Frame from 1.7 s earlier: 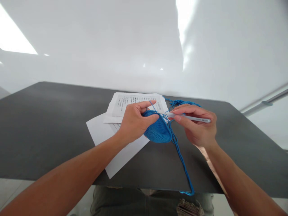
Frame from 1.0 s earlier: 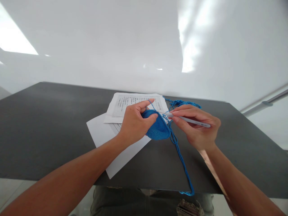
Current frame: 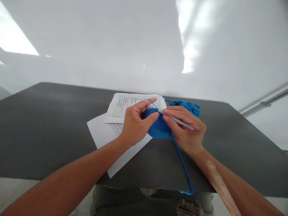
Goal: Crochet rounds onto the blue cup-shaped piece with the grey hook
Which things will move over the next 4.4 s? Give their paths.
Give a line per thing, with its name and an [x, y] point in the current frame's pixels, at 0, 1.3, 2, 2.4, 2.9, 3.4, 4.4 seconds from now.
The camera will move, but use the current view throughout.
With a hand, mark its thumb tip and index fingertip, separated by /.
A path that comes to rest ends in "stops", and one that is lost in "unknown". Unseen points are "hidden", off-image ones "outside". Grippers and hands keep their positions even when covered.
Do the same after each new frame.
blue cup-shaped crochet piece: [158, 125] [155, 124] [148, 121] [151, 121] [153, 124] [152, 122] [147, 125]
grey crochet hook: [173, 119] [169, 118] [180, 121] [172, 113] [171, 116] [168, 124] [183, 118]
left hand: [160, 114]/[158, 99] [161, 109]/[155, 97] [153, 109]/[155, 105] [155, 109]/[155, 104] [156, 107]/[154, 98] [159, 107]/[152, 94] [159, 108]/[158, 104]
right hand: [164, 117]/[162, 113] [166, 122]/[159, 116] [169, 121]/[165, 116] [166, 109]/[164, 106] [161, 114]/[161, 108] [161, 119]/[156, 112] [171, 117]/[169, 110]

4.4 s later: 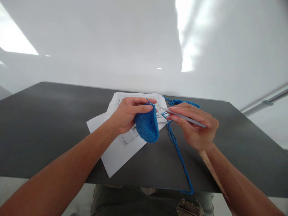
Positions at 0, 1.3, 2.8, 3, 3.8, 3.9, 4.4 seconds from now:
blue cup-shaped crochet piece: [147, 125] [144, 131] [164, 119] [163, 121] [165, 120] [170, 115] outside
grey crochet hook: [182, 117] [188, 115] [184, 113] [182, 114] [187, 115] [194, 110] hidden
blue yarn bundle: [184, 104] [184, 104] [184, 104] [184, 104] [180, 111] [180, 112] [178, 115]
left hand: [159, 107]/[157, 103] [158, 119]/[155, 115] [167, 117]/[164, 120] unknown
right hand: [171, 116]/[169, 109] [182, 115]/[179, 111] [171, 111]/[172, 106] [170, 112]/[170, 108] [174, 111]/[173, 109] [180, 106]/[180, 103] unknown

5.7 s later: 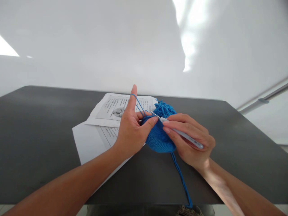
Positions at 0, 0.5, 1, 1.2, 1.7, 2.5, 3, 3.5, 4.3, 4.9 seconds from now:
blue cup-shaped crochet piece: [159, 136] [160, 136] [133, 112] [125, 114] [122, 121] [125, 135] [136, 176] [139, 161] [127, 137] [130, 126]
grey crochet hook: [178, 132] [178, 128] [146, 87] [131, 87] [117, 95] [139, 127] [154, 202] [159, 173] [140, 124] [149, 119]
left hand: [160, 118]/[133, 88] [162, 116]/[136, 88] [136, 86]/[127, 70] [128, 84]/[121, 61] [124, 86]/[104, 47] [140, 103]/[145, 84] [167, 152]/[182, 140] [164, 136]/[170, 125] [143, 105]/[149, 89] [142, 103]/[144, 89]
right hand: [165, 128]/[162, 126] [166, 125]/[162, 121] [151, 128]/[156, 97] [130, 126]/[134, 113] [140, 120]/[137, 123] [152, 137]/[159, 139] [154, 117]/[150, 118] [159, 110]/[160, 114] [138, 131]/[141, 129] [153, 131]/[157, 135]

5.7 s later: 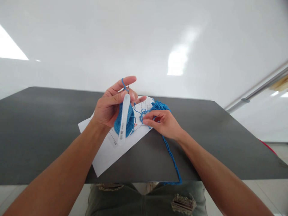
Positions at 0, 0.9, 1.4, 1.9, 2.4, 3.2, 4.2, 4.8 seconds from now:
blue cup-shaped crochet piece: [125, 121] [138, 124] [137, 124] [135, 124] [129, 120] [152, 123] stops
grey crochet hook: [124, 116] [150, 119] [148, 118] [146, 121] [139, 112] [166, 109] [165, 113] [164, 114]
left hand: [131, 90]/[133, 74] [146, 101]/[148, 92] [144, 101]/[147, 91] [143, 102]/[146, 91] [139, 97]/[141, 86] [153, 108]/[148, 96] [153, 109]/[145, 92] [153, 109]/[144, 94]
right hand: [142, 120]/[144, 122] [146, 108]/[148, 112] [136, 116]/[142, 114] [151, 108]/[152, 109] [142, 129]/[150, 129] [159, 104]/[157, 104] [155, 111]/[154, 105] [155, 112]/[153, 107]

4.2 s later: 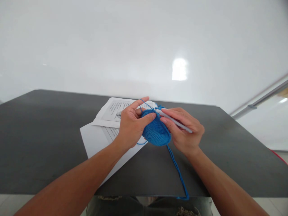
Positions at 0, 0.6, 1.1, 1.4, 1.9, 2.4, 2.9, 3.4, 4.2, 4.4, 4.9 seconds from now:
blue cup-shaped crochet piece: [156, 130] [156, 130] [155, 131] [155, 131] [154, 130] [153, 127] [152, 126] [156, 127] [149, 128] [148, 127] [146, 126]
grey crochet hook: [172, 120] [171, 122] [176, 118] [180, 119] [181, 120] [181, 122] [168, 127] [175, 122] [169, 131] [170, 127] [169, 127]
left hand: [159, 116]/[150, 98] [159, 115]/[149, 100] [158, 116]/[149, 100] [157, 117]/[149, 101] [155, 116]/[148, 100] [152, 115]/[147, 100] [152, 115]/[149, 100] [159, 114]/[152, 98] [158, 111]/[152, 95] [158, 112]/[151, 94] [153, 110]/[146, 91]
right hand: [161, 118]/[160, 111] [161, 119]/[159, 114] [164, 117]/[164, 112] [167, 117]/[166, 114] [168, 117]/[167, 114] [166, 119]/[165, 117] [159, 121]/[155, 119] [163, 122]/[162, 116] [159, 126]/[154, 119] [160, 125]/[158, 116] [162, 125]/[155, 118]

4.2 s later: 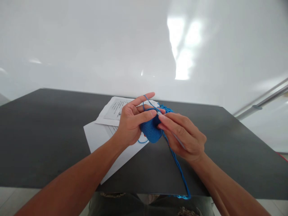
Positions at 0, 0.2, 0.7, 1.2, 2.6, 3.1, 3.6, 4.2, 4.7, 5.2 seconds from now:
blue cup-shaped crochet piece: [151, 127] [150, 126] [147, 125] [141, 123] [149, 121] [146, 124] [146, 127] [145, 127] [139, 127] [137, 130]
grey crochet hook: [171, 130] [172, 126] [171, 126] [164, 126] [164, 120] [168, 119] [174, 117] [173, 117] [177, 118] [180, 119]
left hand: [160, 111]/[154, 94] [160, 111]/[154, 94] [155, 109]/[149, 90] [150, 110]/[148, 94] [154, 107]/[149, 94] [155, 105]/[151, 95] [155, 110]/[153, 98] [155, 110]/[152, 99] [151, 111]/[151, 102] [150, 115]/[152, 107]
right hand: [161, 125]/[156, 119] [162, 125]/[160, 116] [164, 124]/[158, 118] [165, 126]/[154, 123] [158, 119]/[153, 107] [161, 120]/[159, 106] [166, 118]/[164, 111] [161, 116]/[161, 110] [167, 119]/[165, 113] [169, 121]/[168, 116]

